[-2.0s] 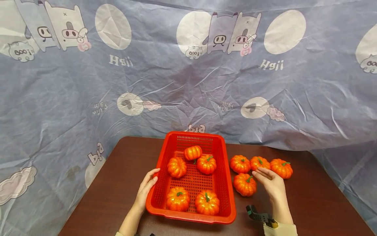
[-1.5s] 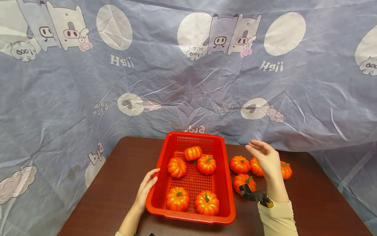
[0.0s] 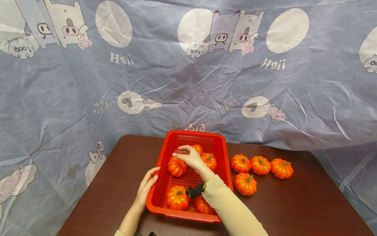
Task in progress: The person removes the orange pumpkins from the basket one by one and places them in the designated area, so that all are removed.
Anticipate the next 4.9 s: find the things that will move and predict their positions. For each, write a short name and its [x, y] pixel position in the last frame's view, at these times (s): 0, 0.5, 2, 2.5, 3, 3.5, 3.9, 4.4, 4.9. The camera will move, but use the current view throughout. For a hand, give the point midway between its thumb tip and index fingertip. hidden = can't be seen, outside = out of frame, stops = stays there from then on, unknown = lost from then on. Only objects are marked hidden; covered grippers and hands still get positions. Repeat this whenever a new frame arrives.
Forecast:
orange pumpkin: [177, 167] [177, 166] [180, 148] [200, 136] [226, 140] [255, 152] [271, 167] [274, 182] [272, 186]
right hand: [180, 152] [180, 160] [185, 143] [207, 130] [233, 140] [260, 152] [275, 166] [279, 182] [276, 188]

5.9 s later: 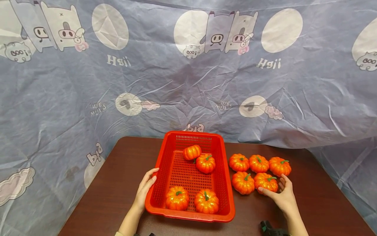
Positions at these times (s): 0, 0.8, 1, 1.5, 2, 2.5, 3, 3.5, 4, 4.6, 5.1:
orange pumpkin: [205, 163] [205, 163] [205, 163] [205, 163] [205, 163] [205, 163] [203, 165] [203, 165] [215, 157] [254, 164] [279, 171]
right hand: [278, 181] [255, 145] [241, 140] [212, 143] [208, 148] [207, 153] [209, 158] [209, 155] [224, 149] [265, 157] [289, 163]

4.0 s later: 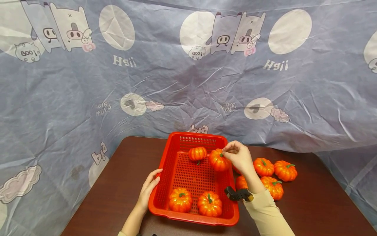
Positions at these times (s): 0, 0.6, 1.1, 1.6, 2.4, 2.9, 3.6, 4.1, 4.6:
orange pumpkin: [220, 160] [259, 168] [285, 176] [300, 184] [295, 190] stops
right hand: [228, 151] [270, 161] [296, 168] [312, 176] [306, 182] [306, 180] [271, 150] [231, 143] [198, 156]

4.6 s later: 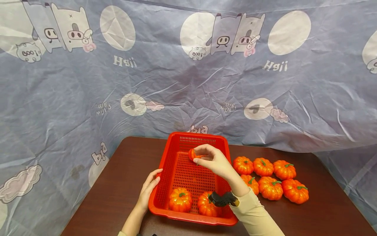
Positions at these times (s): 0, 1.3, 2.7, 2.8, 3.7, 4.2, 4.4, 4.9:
orange pumpkin: [180, 200] [180, 200] [180, 196] [180, 195] [205, 168] [230, 168] [238, 171] [252, 189]
right hand: [198, 156] [178, 191] [184, 195] [184, 193] [211, 165] [237, 165] [245, 168] [259, 186]

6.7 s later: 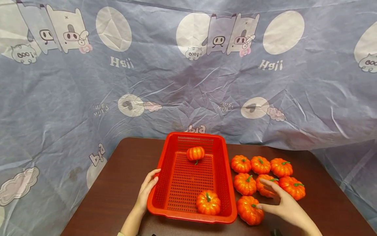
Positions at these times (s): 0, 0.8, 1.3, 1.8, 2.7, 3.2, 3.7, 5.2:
orange pumpkin: [208, 203] [208, 203] [208, 203] [208, 203] [204, 200] [203, 200] [201, 192] [251, 179]
right hand: [263, 192] [222, 175] [209, 184] [205, 193] [206, 199] [207, 199] [206, 189] [265, 181]

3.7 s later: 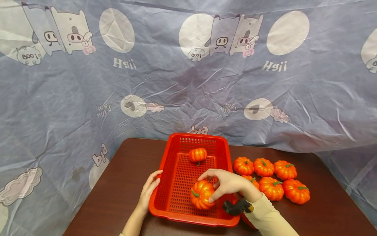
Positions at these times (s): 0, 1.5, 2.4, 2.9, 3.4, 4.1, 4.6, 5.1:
orange pumpkin: [203, 195] [254, 183] [278, 206] [282, 212] [281, 216] [282, 211] stops
right hand: [208, 191] [269, 184] [290, 209] [296, 214] [293, 216] [294, 193] [262, 156] [228, 139]

